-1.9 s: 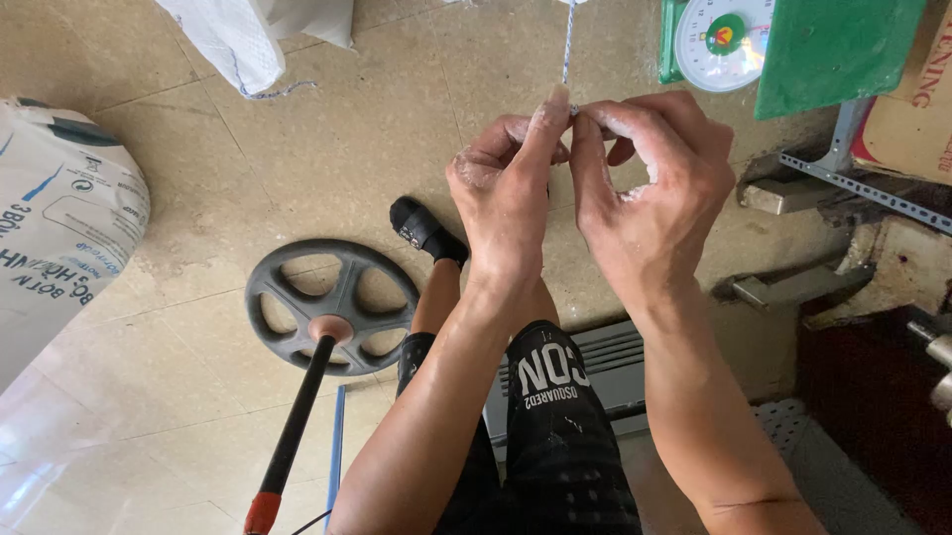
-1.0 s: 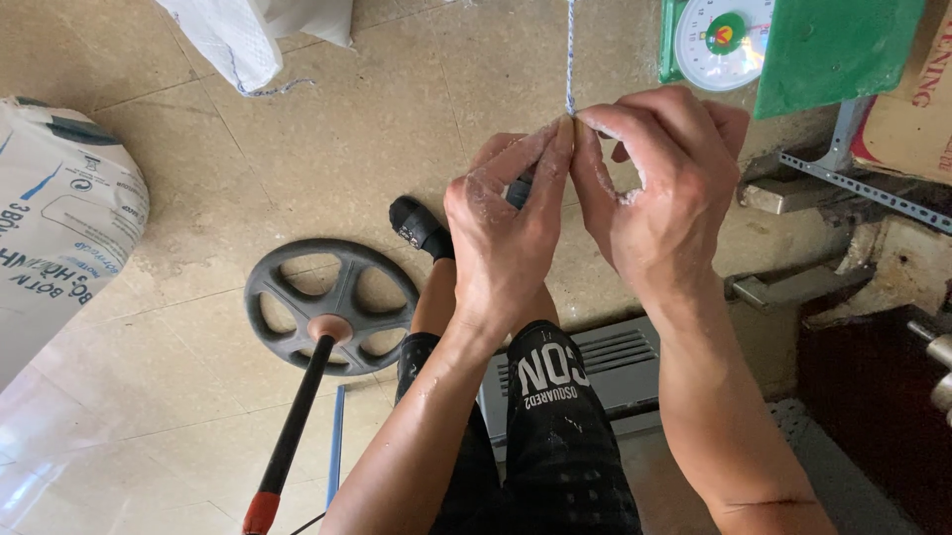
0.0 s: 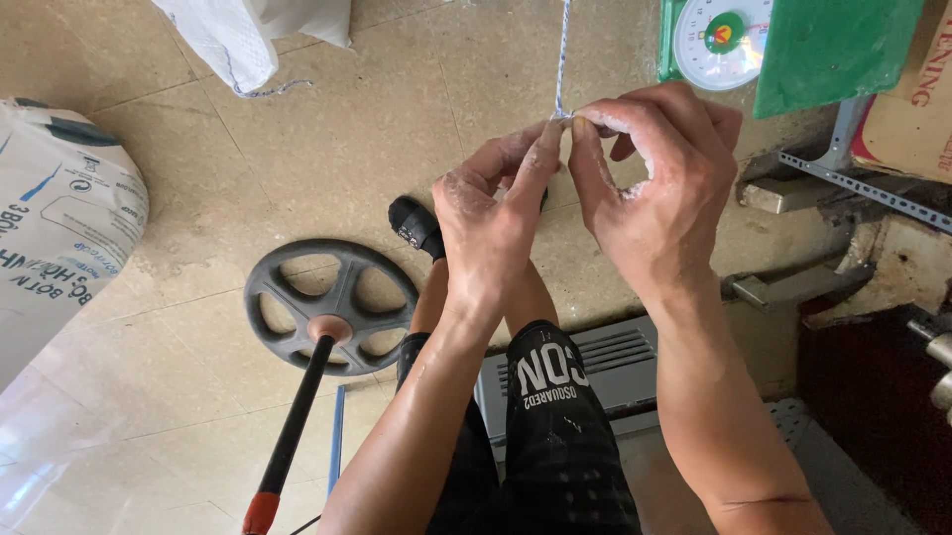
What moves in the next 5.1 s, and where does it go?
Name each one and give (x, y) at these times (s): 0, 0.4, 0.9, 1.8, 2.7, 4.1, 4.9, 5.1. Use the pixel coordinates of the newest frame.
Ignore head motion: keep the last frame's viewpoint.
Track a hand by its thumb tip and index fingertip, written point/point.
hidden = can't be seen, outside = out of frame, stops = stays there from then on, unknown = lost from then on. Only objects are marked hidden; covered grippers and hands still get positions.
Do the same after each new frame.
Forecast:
blue and white stitching thread: (561, 107) (557, 104) (554, 105) (553, 106) (577, 95) hidden hidden hidden
left hand: (549, 138)/(548, 128) (545, 130)/(552, 120) (494, 128)/(538, 127) (535, 114)/(549, 125) (507, 113)/(531, 116) outside outside outside
right hand: (584, 128)/(588, 125) (581, 134)/(585, 123) (576, 132)/(580, 123) (545, 144)/(565, 110) (594, 110)/(601, 111) outside/(696, 41) outside outside

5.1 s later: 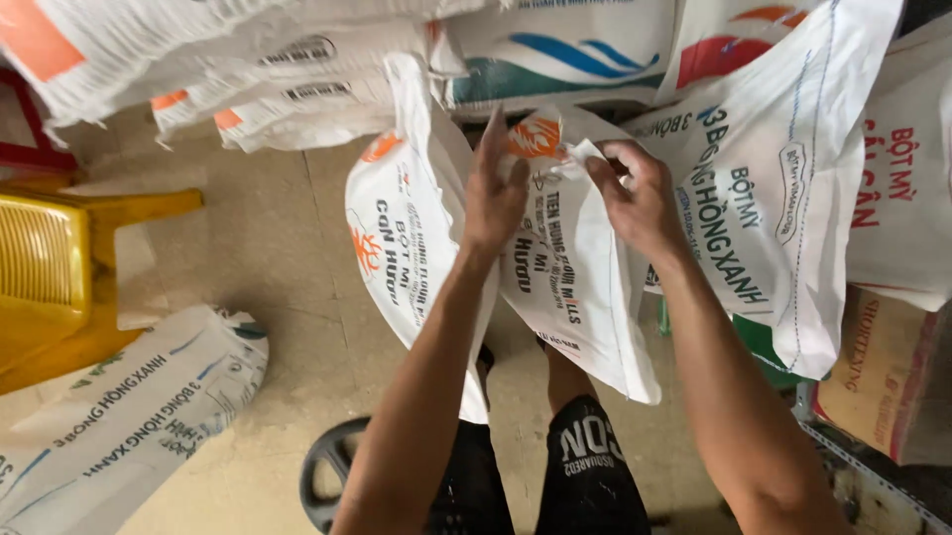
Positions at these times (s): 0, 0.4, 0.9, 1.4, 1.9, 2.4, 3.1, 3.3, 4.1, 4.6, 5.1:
white flour sack with orange deer logo: (573, 245) (572, 248) (574, 246) (571, 209) (575, 245) stops
blue and white stitching thread: hidden (582, 165) (571, 193) (592, 201) (595, 199) (595, 195) (592, 192) (591, 190) stops
left hand: (522, 157)/(494, 112) (574, 174)/(568, 159) (572, 205)/(575, 204) (578, 203)/(599, 194) (576, 193)/(596, 193) (576, 192)/(587, 200) (573, 188)/(586, 200) (571, 191)/(586, 199) (584, 205)/(587, 186) stops
right hand: (591, 161)/(593, 153) (619, 176)/(609, 168) (618, 160)/(611, 160) (644, 193)/(641, 180) (612, 206)/(614, 203) (608, 205)/(613, 197) (604, 200)/(607, 193) stops

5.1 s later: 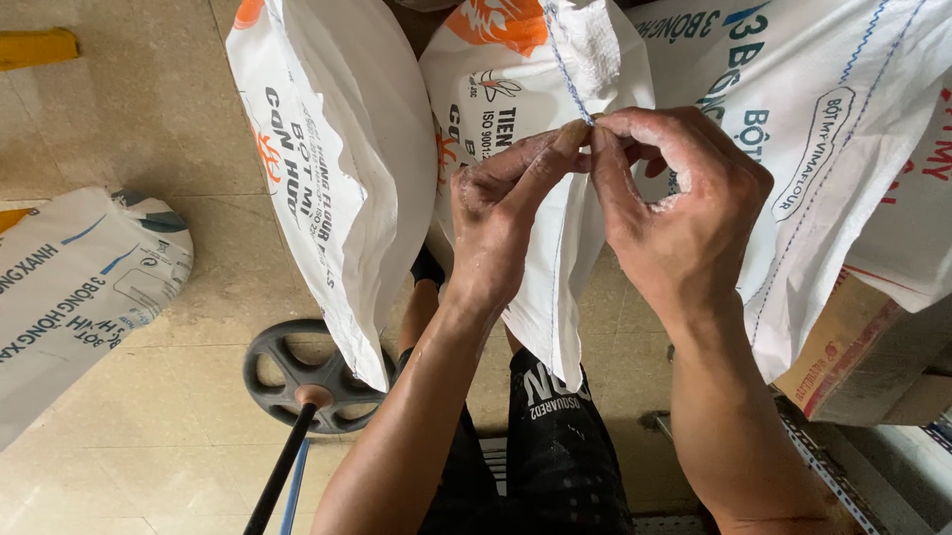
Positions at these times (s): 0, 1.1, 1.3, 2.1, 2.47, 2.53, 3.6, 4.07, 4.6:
right hand: (606, 137)/(611, 128) (608, 139)/(617, 131) (607, 138)/(614, 133) (596, 137)/(613, 133) (601, 139)/(611, 132) (598, 138)/(609, 129) (606, 137)/(613, 132) (623, 132)/(616, 121) (627, 121)/(633, 116)

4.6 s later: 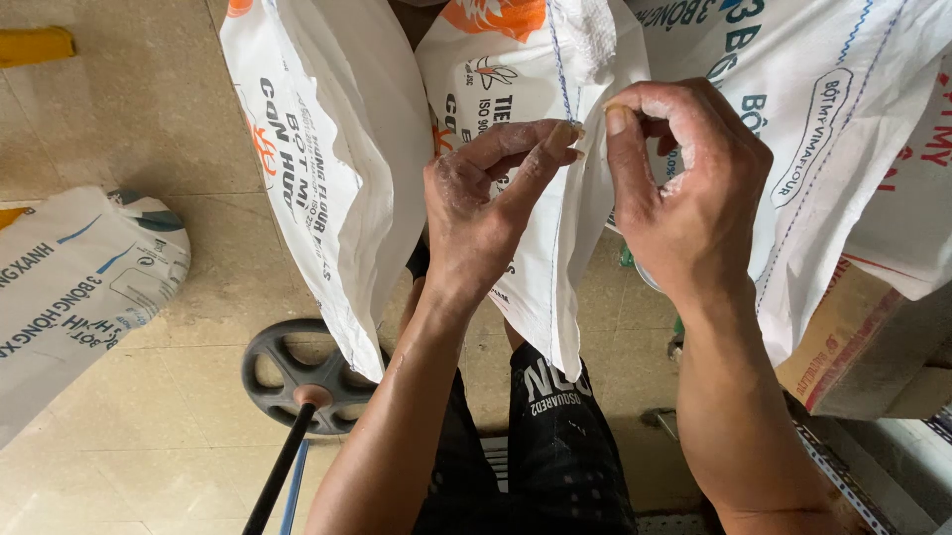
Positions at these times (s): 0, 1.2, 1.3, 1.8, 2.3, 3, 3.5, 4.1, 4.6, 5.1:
white flour sack with orange deer logo: (547, 201) (547, 201) (547, 201) (547, 201) (547, 201) (547, 201) (547, 201) (554, 169) (520, 138) (520, 138)
blue and white stitching thread: (574, 119) (575, 123) (582, 119) (660, 72) outside hidden hidden outside hidden hidden
left hand: (563, 144)/(565, 130) (563, 152)/(564, 140) (559, 154)/(563, 141) (282, 129)/(315, 106) (168, 144)/(197, 139) (463, 173)/(465, 191) (582, 37)/(578, 56) (588, 3)/outside outside (333, 127)/(355, 129)
right hand: (618, 114)/(624, 109) (606, 117)/(619, 119) (624, 112)/(630, 114) (761, 71)/(756, 73) unknown

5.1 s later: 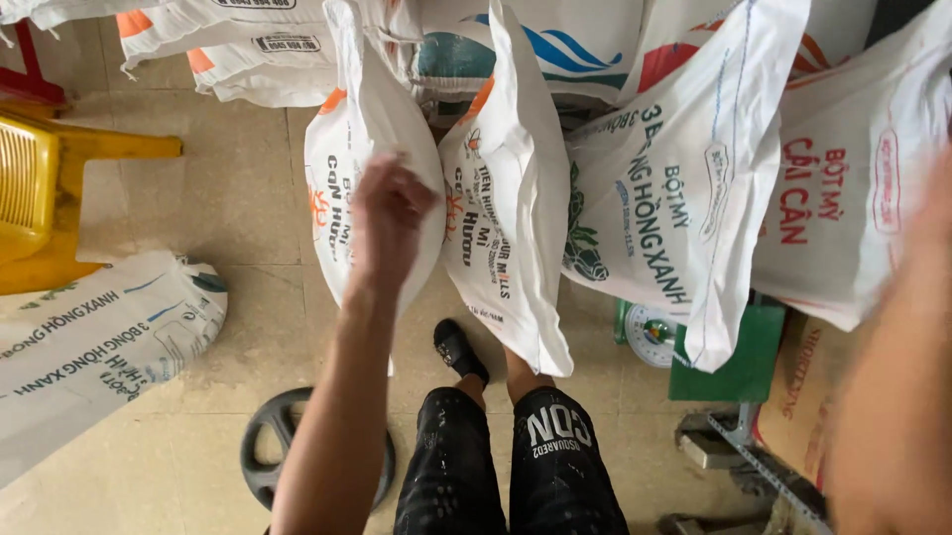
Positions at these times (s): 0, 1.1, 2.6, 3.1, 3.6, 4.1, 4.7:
blue and white stitching thread: hidden hidden (806, 493) (537, 381) (874, 481) (697, 517) outside
left hand: (389, 158)/(402, 162) (387, 355)/(379, 382) (391, 422)/(380, 449) (370, 415)/(399, 426) (288, 411)/(302, 427) (647, 530)/(649, 507) outside

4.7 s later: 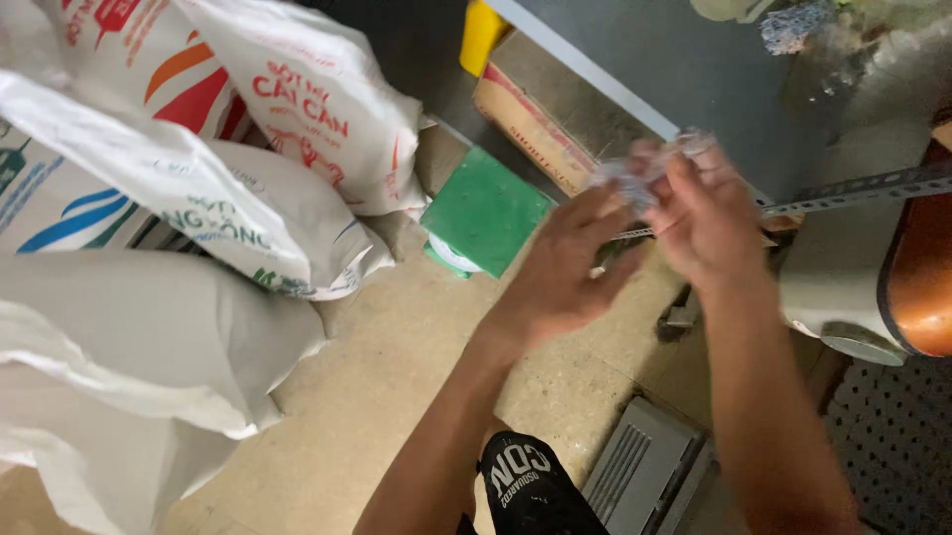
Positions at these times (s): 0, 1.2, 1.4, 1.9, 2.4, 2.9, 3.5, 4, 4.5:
white flour sack with orange deer logo: (104, 461) (104, 461) (104, 461) (125, 408) (105, 433) (106, 431) (93, 421) (167, 409) (171, 445)
left hand: (639, 251)/(634, 205) (73, 403)/(94, 397) (30, 381)/(26, 386) (37, 359)/(16, 352) (10, 371)/(23, 367) outside (12, 435)/(39, 425) (235, 467)/(263, 468) (276, 464)/(269, 447)
right hand: (691, 142)/(679, 137) (442, 184)/(432, 167) (267, 252)/(257, 235) outside outside/(1, 348) outside/(17, 345) outside/(6, 341) (197, 401)/(230, 364) (216, 438)/(237, 425)

